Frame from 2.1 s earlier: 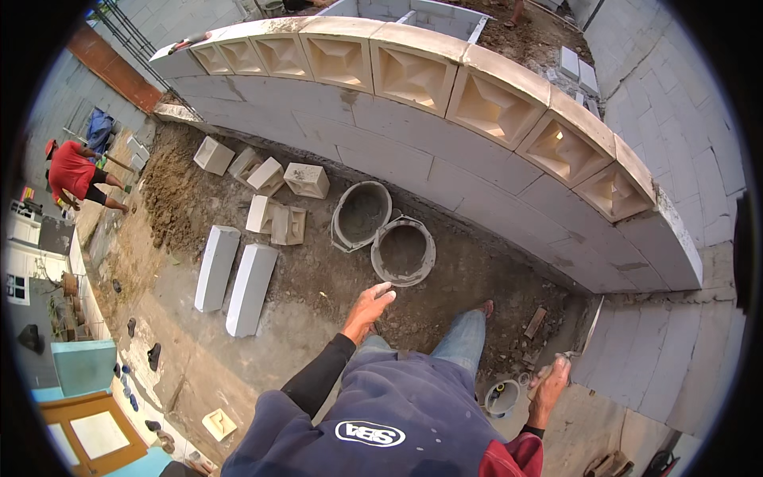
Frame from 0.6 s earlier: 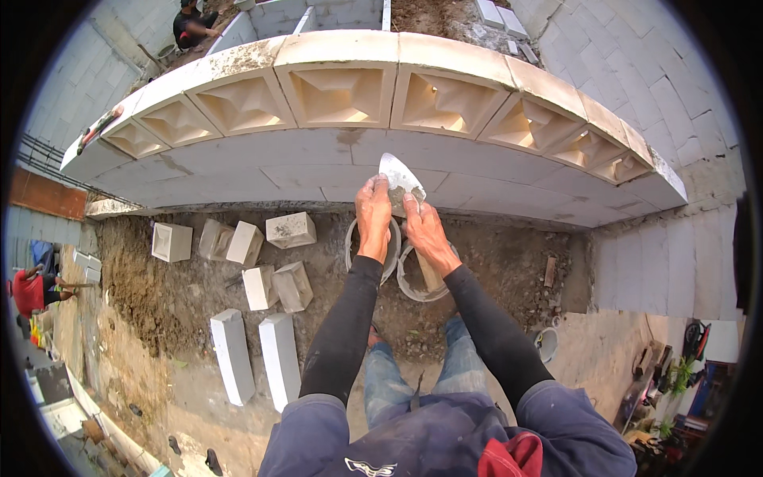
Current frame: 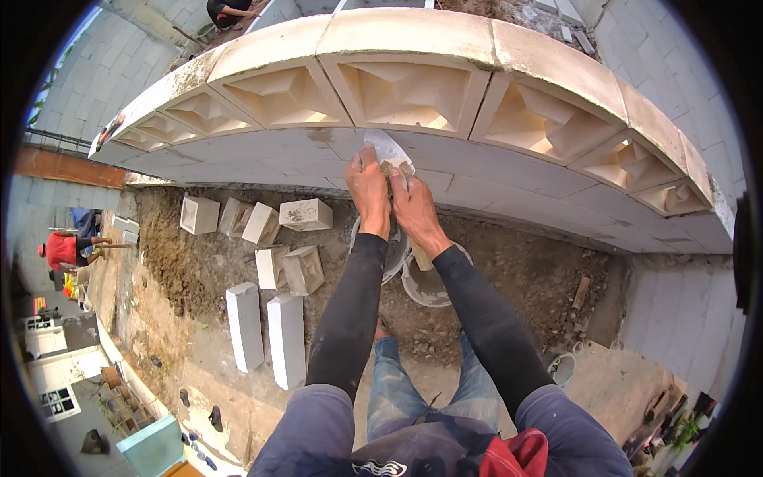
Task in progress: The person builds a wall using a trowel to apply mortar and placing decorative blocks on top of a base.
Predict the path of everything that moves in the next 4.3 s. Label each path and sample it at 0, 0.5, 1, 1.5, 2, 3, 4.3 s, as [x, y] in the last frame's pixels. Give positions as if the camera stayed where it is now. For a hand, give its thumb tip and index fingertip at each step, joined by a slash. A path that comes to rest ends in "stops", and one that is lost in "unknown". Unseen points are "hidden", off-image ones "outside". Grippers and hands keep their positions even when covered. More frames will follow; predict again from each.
pointed steel trowel with wooden handle: [397, 169] [509, 184] [609, 213] [557, 268] [335, 210] [305, 145] [315, 147]
left hand: [368, 145]/[382, 153] [485, 159]/[492, 183] [595, 188]/[592, 205] [543, 248]/[542, 253] [311, 200]/[325, 210] [278, 139]/[292, 150] [292, 146]/[306, 157]
right hand: [397, 170]/[395, 188] [513, 190]/[500, 200] [608, 215]/[591, 224] [560, 275]/[547, 284] [331, 218]/[333, 233] [300, 150]/[309, 175] [313, 156]/[328, 179]

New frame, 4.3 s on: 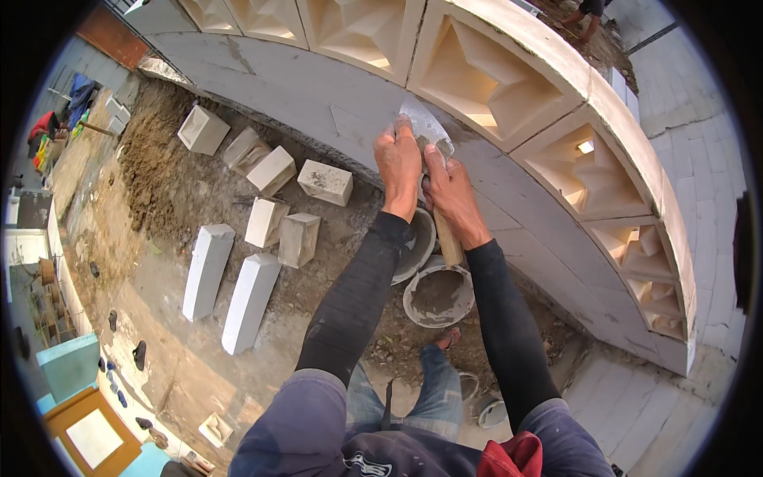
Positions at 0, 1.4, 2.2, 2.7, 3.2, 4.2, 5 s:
pointed steel trowel with wooden handle: [432, 138] [425, 138] [539, 235] [584, 350] [560, 340] [589, 275] [462, 179]
left hand: [403, 120]/[411, 140] [395, 107]/[396, 123] [528, 204]/[521, 214] [524, 335]/[515, 318] [227, 299]/[216, 283] [445, 50]/outside [464, 48]/[505, 2]
right hand: [429, 148]/[428, 178] [420, 137]/[411, 167] [545, 241]/[524, 240] [587, 336]/[583, 330] [562, 344]/[562, 343] [593, 269]/[589, 287] [462, 176]/[477, 198]

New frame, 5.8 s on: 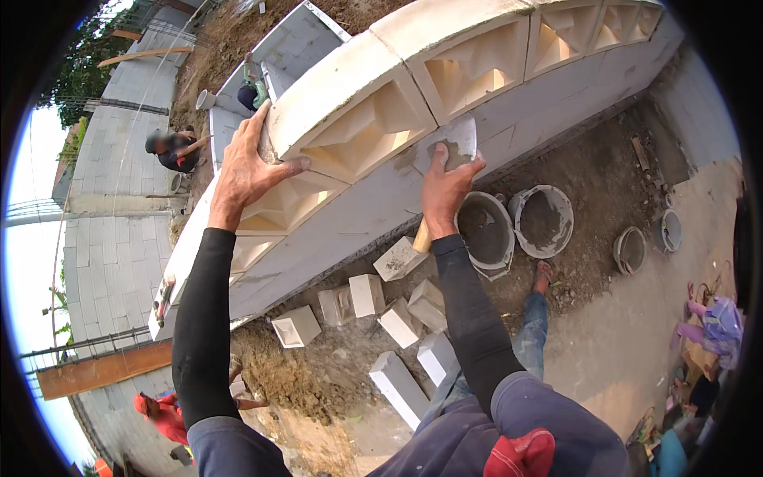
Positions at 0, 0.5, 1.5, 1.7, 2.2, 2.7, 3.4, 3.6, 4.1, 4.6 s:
pointed steel trowel with wooden handle: [452, 153] [333, 238] [371, 184] [418, 219] [351, 174] [347, 171] [412, 210] [407, 224] [346, 197] [347, 201]
left hand: [305, 165]/[268, 103] [307, 160]/[268, 98] [288, 104]/[288, 102] [289, 97]/[299, 98] [274, 97]/[292, 115] [274, 94]/[298, 115] [268, 101]/[289, 108] [260, 98]/[285, 104] [255, 107]/[270, 98] [315, 170]/[273, 104]
right hand: [443, 145]/[475, 149] [325, 242]/[349, 228] [376, 197]/[376, 185] [425, 233]/[426, 216] [356, 188]/[358, 169] [351, 186]/[369, 187] [404, 232]/[427, 231] [397, 257]/[414, 268] [351, 218]/[350, 255] [334, 213]/[350, 248]

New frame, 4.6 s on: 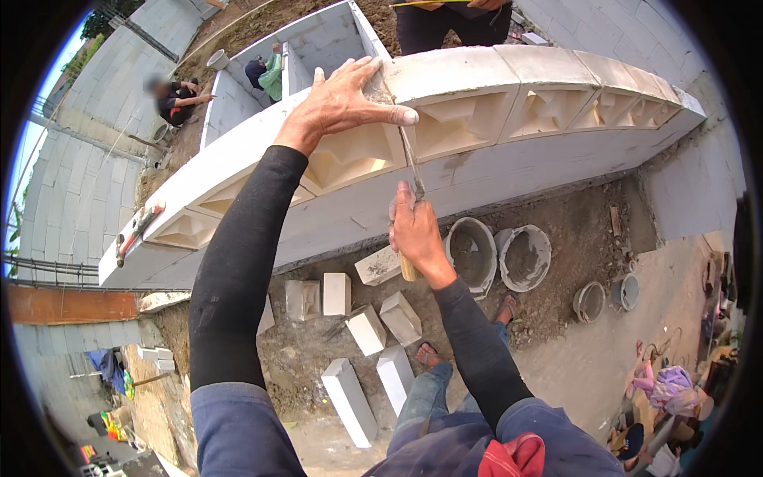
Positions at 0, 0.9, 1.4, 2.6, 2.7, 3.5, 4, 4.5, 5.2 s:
pointed steel trowel with wooden handle: [414, 176] [443, 224] [424, 166] [436, 166] [436, 167] [439, 214] [519, 320] [590, 257] [648, 225]
left hand: [407, 134]/[372, 63] [390, 66]/[374, 61] [390, 60]/[373, 69] [390, 55]/[374, 80] [390, 54]/[374, 80] [398, 54]/[383, 67] [381, 88]/[361, 71] [390, 88]/[356, 72] [581, 105]/[556, 55]
right hand: [400, 183]/[396, 224] [446, 266]/[449, 251] [453, 193]/[461, 202] [460, 192]/[470, 204] [461, 192]/[470, 204] [450, 224]/[461, 229] [525, 340]/[523, 348] [606, 275]/[601, 279] [662, 248]/[655, 258]

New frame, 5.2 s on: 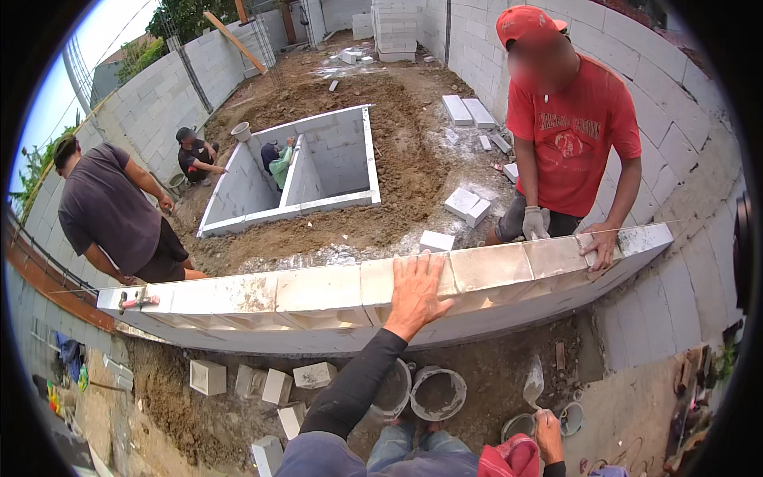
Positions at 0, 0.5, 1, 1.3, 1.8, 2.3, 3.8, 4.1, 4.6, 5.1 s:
pointed steel trowel with wooden handle: [533, 388] [680, 326] [567, 190] [533, 250] [499, 238] [464, 222] [426, 277] [429, 289] [434, 271] [421, 251]
left hand: [451, 299]/[437, 253] [456, 300]/[462, 281] [446, 301]/[421, 285] [481, 331]/[459, 323] [387, 424]/[363, 429] [411, 293]/[367, 281] [336, 286]/[298, 287] [339, 281]/[301, 282] [337, 284]/[298, 285] [329, 291]/[290, 290]
right hand: [542, 409]/[536, 416] [687, 343]/[681, 341] [602, 200]/[600, 199] [563, 245]/[566, 242] [520, 244]/[525, 238] [492, 220]/[496, 220] [436, 270]/[432, 260] [439, 278]/[437, 269] [444, 256]/[449, 248] [423, 204]/[428, 201]

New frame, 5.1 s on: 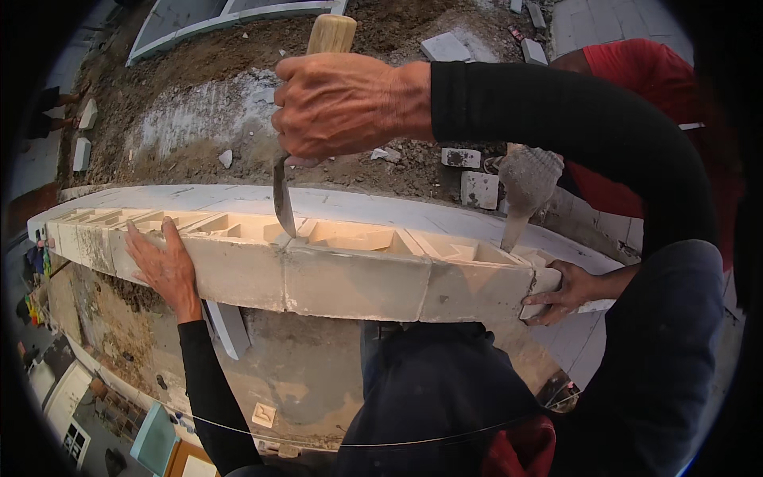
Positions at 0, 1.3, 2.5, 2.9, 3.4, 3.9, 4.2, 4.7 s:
pointed steel trowel with wooden handle: [281, 188] [467, 304] [444, 297] [448, 294] [449, 284] [456, 286] [450, 281] [440, 288]
left hand: [168, 219]/[130, 220] [497, 282]/[549, 241] [491, 251]/[551, 200] [497, 261]/[555, 209] [496, 263]/[555, 210] [497, 262]/[556, 211] [497, 258]/[557, 210] [490, 271]/[550, 225]
right hand: [324, 86]/[333, 85] [435, 332]/[441, 320] [425, 313]/[435, 300] [425, 308]/[435, 301] [425, 302]/[431, 297] [431, 303]/[434, 293] [428, 300]/[434, 295] [416, 310]/[422, 298]

